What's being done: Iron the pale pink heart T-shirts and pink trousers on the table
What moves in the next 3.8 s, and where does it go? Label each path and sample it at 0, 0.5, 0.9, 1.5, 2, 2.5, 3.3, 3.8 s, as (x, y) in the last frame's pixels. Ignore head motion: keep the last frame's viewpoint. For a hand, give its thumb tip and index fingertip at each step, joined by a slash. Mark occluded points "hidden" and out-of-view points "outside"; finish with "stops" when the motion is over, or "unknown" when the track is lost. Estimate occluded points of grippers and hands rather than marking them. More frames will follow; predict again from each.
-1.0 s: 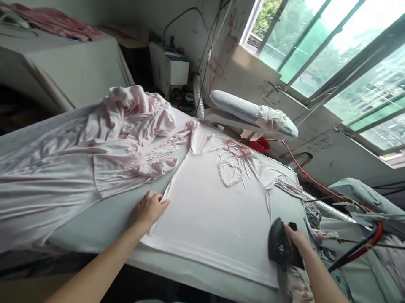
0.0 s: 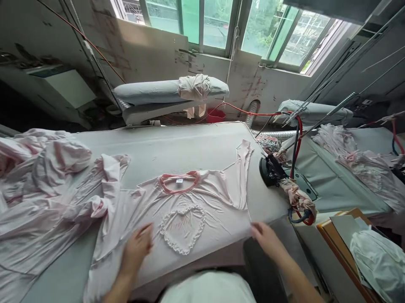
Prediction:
pale pink heart T-shirt: (184, 226) (190, 212) (193, 204) (196, 205) (194, 210) (194, 209) (200, 213) (202, 213)
left hand: (175, 201)/(173, 200) (197, 166)/(198, 169) (202, 172)/(198, 175) (203, 175)/(197, 175) (204, 173)/(199, 172) (204, 172)/(200, 168) (198, 164)/(196, 167) (197, 164)/(196, 167)
right hand: (253, 229)/(249, 227) (219, 175)/(220, 174) (247, 188)/(247, 182) (236, 203)/(234, 197) (216, 195)/(222, 184) (213, 184)/(215, 174) (267, 155)/(272, 151) unknown

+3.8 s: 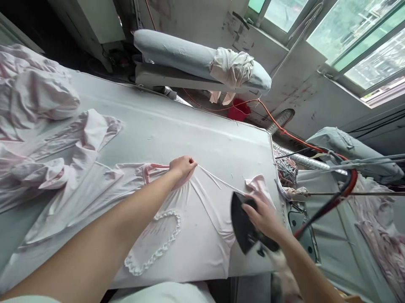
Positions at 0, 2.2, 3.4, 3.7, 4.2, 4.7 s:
black steam iron: hidden (213, 195) (220, 182) (220, 182) (219, 189) (135, 180)
pale pink heart T-shirt: (177, 227) (111, 233) (122, 220) (128, 231) (136, 226) (108, 232)
left hand: (196, 164)/(193, 166) (140, 189)/(147, 189) (94, 210)/(79, 188) (81, 188)/(66, 176) (136, 168)/(142, 160) (68, 209)/(83, 194)

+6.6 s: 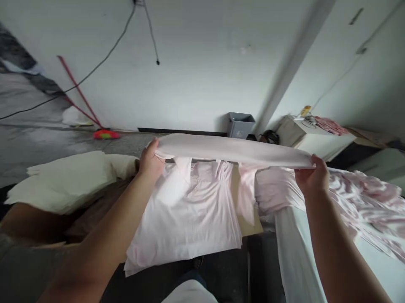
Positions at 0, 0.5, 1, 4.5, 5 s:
pale pink heart T-shirt: (225, 154) (187, 207) (241, 173) hidden hidden
pale pink heart T-shirt: hidden hidden hidden (400, 269) outside
right hand: (307, 156)/(302, 157) (238, 218)/(240, 228) outside outside outside

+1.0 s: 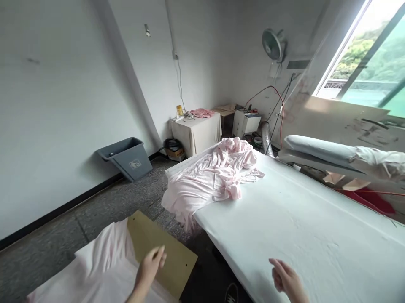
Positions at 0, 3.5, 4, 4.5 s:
pale pink heart T-shirt: hidden (264, 200) (276, 205) (298, 228)
left hand: (171, 227)/(170, 236) (325, 236)/(315, 232) unknown
right hand: (269, 263)/(268, 270) (345, 226)/(345, 229) outside/(394, 286) outside

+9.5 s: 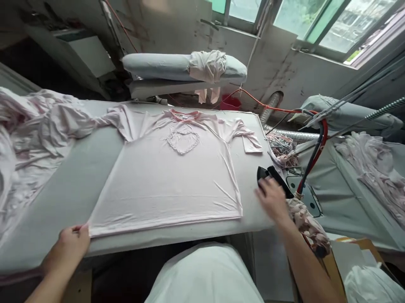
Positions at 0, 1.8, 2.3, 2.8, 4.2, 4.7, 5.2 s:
pale pink heart T-shirt: hidden (160, 194) (155, 212) (141, 199) (167, 192) (202, 179) (179, 193)
right hand: (256, 191)/(258, 186) (224, 222)/(224, 223) (195, 210)/(194, 210) (143, 149)/(139, 157) (184, 170)/(182, 174) (184, 167)/(183, 170) (188, 184)/(199, 173)

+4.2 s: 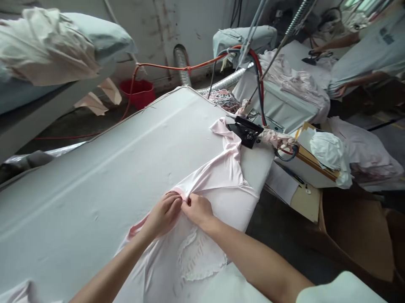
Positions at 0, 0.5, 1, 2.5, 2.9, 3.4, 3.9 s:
black steam iron: (244, 131) (244, 131) (244, 131) (244, 133) (234, 165) (191, 186) (187, 184)
pale pink heart T-shirt: (193, 236) (210, 190) (200, 220) (207, 222) (205, 226) (204, 234) (196, 255)
right hand: (183, 201)/(185, 205) (184, 201)/(186, 204) (199, 205)/(197, 187) (240, 124)/(242, 117) (226, 167)/(231, 166) (175, 189)/(182, 184) (164, 189)/(178, 185)

